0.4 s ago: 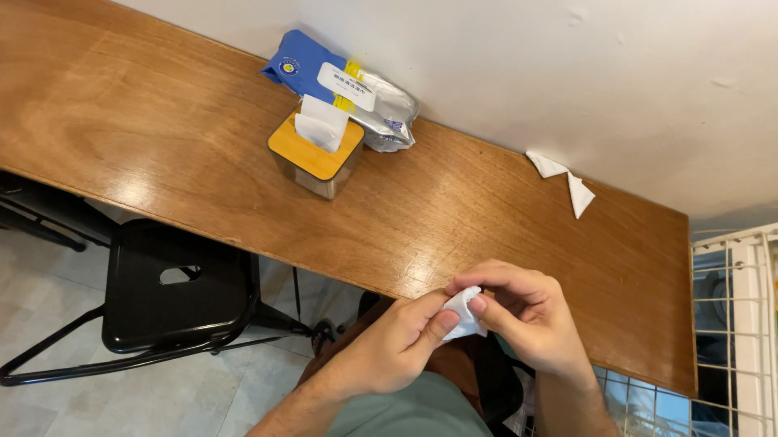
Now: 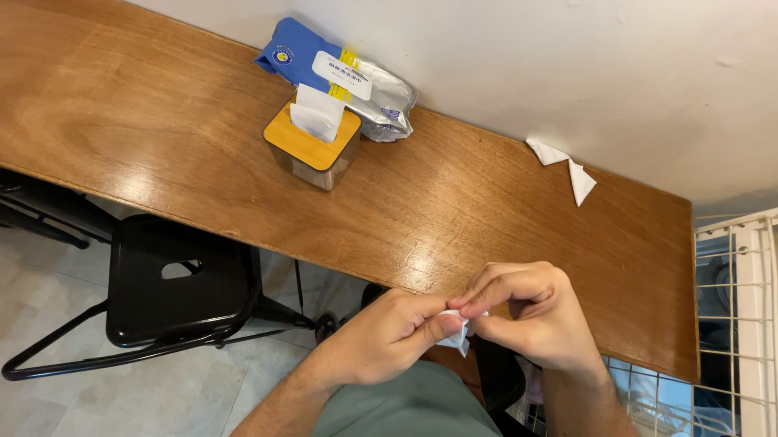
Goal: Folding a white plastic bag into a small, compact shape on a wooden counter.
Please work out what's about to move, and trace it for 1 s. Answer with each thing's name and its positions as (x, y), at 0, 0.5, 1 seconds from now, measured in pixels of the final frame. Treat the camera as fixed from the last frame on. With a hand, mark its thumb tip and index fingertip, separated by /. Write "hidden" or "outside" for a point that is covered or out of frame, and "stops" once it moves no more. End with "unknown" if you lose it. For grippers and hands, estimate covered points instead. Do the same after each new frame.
folded white plastic bag: (456, 331) (459, 315) (445, 301)
left hand: (460, 321)/(439, 344) (460, 320)/(453, 331) (462, 305)/(463, 315)
right hand: (459, 316)/(465, 320) (468, 309)/(455, 286) (454, 287)/(459, 280)

